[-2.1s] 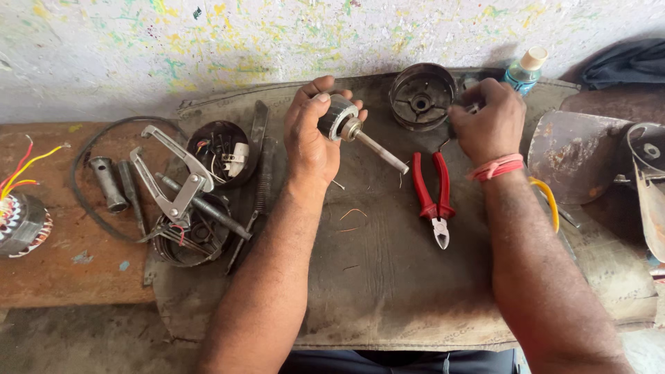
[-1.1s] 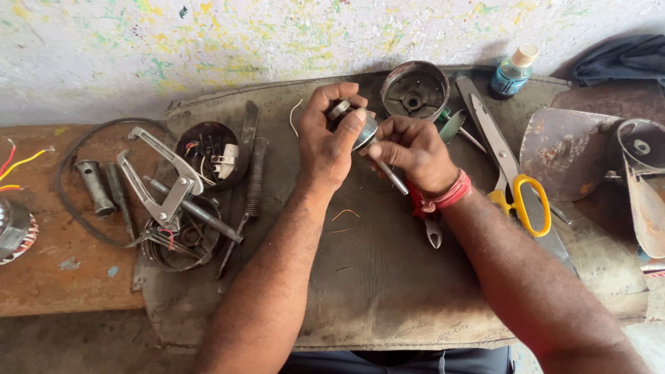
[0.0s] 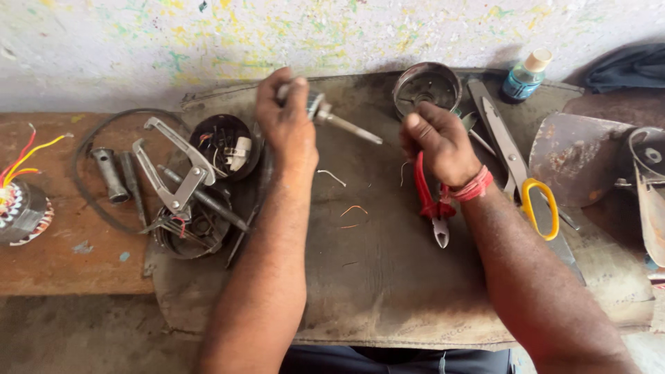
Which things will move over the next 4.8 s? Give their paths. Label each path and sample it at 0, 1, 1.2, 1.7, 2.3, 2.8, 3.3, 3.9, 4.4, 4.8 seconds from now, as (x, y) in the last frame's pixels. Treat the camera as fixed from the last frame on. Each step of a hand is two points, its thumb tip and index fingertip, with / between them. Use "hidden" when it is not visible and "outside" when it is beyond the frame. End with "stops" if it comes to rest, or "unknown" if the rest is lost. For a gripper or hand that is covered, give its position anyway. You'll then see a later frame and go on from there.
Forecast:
motor rotor with steel shaft: (322, 111) (350, 148) (355, 147) (353, 146) (354, 144) (358, 143) stops
small piece of sandpaper: (469, 122) (469, 96) (469, 93) (345, 158) (360, 175) hidden hidden hidden hidden hidden
left hand: (301, 81)/(291, 71) (370, 133)/(347, 107) (364, 132)/(353, 113) (363, 133)/(357, 115) (364, 130)/(360, 113) (368, 130)/(361, 114) (369, 131)/(361, 113) (374, 129)/(364, 112) (363, 119)/(365, 108) (365, 121)/(362, 110)
right hand: (405, 113)/(403, 129) (445, 125)/(463, 110) (471, 115)/(477, 109) (374, 166)/(355, 151) (370, 174)/(364, 169) (360, 159)/(364, 153) (356, 167)/(367, 164) (366, 155)/(370, 154) (366, 166)/(374, 163) (365, 164)/(376, 163)

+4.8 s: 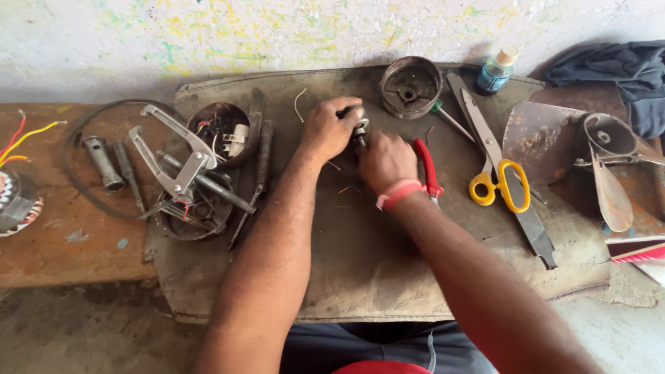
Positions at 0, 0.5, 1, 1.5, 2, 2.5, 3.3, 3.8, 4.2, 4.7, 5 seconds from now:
left hand: (362, 109)/(359, 100) (352, 109)/(346, 104) (356, 109)/(346, 104) (357, 114)/(340, 108) (355, 118)/(344, 106) (366, 114)/(338, 108) (359, 112)/(347, 98) (365, 116)/(341, 96) stops
right hand: (362, 150)/(372, 149) (358, 160)/(372, 156) (362, 170)/(374, 165) (360, 168)/(373, 164) (360, 170)/(373, 167) (356, 164)/(368, 160) (357, 160)/(370, 158) (359, 170)/(372, 164) (356, 157)/(366, 153) (356, 161)/(368, 154) (355, 142)/(364, 139)

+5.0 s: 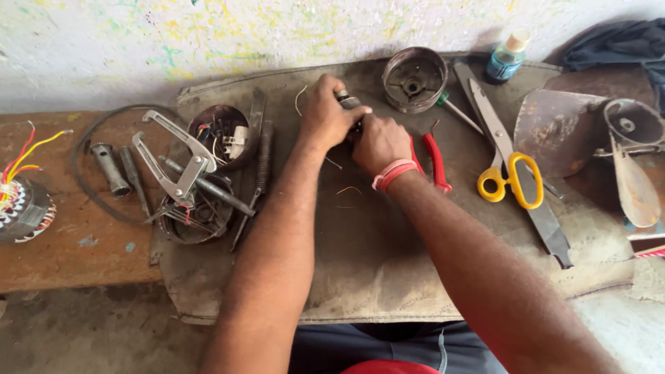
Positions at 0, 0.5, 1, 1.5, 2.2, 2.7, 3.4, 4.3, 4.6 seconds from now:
right hand: (359, 136)/(368, 132) (355, 130)/(366, 127) (355, 134)/(364, 129) (355, 136)/(365, 134) (361, 157)/(368, 153) (360, 150)/(365, 148) (361, 133)/(364, 130) (396, 142)/(395, 132) (403, 134)/(400, 109)

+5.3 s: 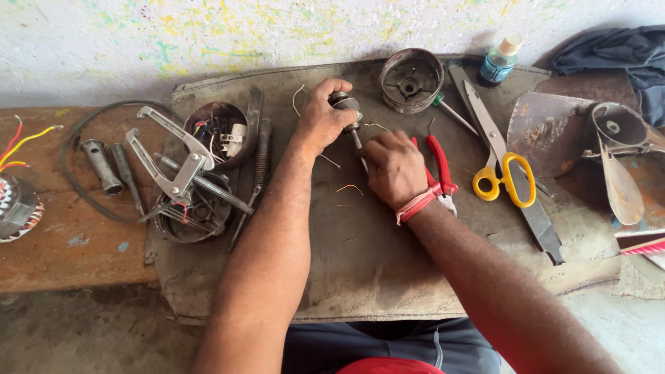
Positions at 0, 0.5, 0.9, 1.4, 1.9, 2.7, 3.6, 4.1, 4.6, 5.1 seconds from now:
small piece of sandpaper: (366, 156) (373, 153) (380, 150) (388, 147) hidden hidden hidden hidden hidden hidden
red-handled cutting pliers: (439, 180) (439, 180) (439, 180) (439, 180) (476, 165) (469, 174) stops
right hand: (373, 157)/(366, 149) (356, 159)/(359, 150) (375, 132)/(379, 128) (394, 134)/(389, 135) (442, 115)/(434, 106) (350, 153)/(356, 148) (352, 136)/(362, 137) (354, 140)/(356, 133) (355, 140)/(358, 134) (355, 134)/(358, 131)

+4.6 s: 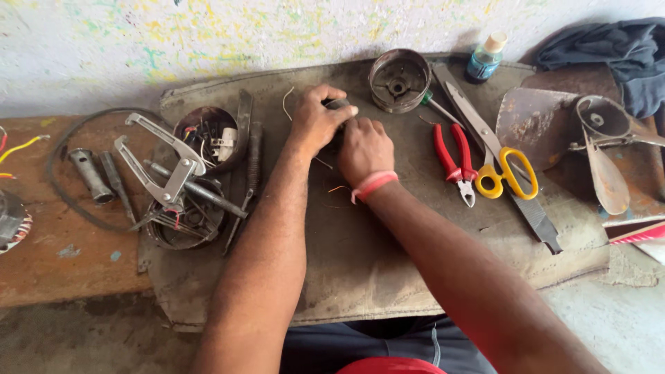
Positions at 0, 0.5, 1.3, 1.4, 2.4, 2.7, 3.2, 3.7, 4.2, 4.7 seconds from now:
right hand: (347, 136)/(349, 130) (346, 130)/(349, 127) (351, 154)/(358, 149) (349, 146)/(353, 138) (343, 143)/(348, 137) (347, 157)/(355, 152) (349, 162)/(357, 157) (352, 164)/(360, 161) (351, 164)/(358, 160) (348, 162)/(354, 155)

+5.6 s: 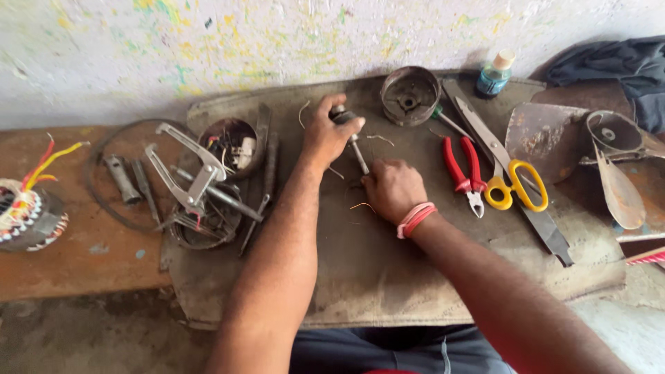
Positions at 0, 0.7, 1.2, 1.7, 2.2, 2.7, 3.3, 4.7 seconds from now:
motor rotor with steel shaft: (351, 135) (352, 134) (356, 120) (335, 105) (375, 115) (351, 111) (350, 127) (350, 128)
small piece of sandpaper: (359, 184) (441, 126) stops
left hand: (360, 123)/(342, 99) (359, 122)/(335, 96) (364, 110)/(339, 78) (340, 89)/(300, 68) (378, 143)/(364, 103) (360, 99)/(365, 129) (353, 103)/(351, 145) (227, 185)/(197, 172)
right hand: (365, 177)/(374, 174) (371, 134)/(373, 140) (364, 124)/(356, 143) (377, 126)/(378, 144) (426, 83)/(409, 92) (389, 113)/(381, 102) (368, 148)/(365, 126) (382, 114)/(385, 109)

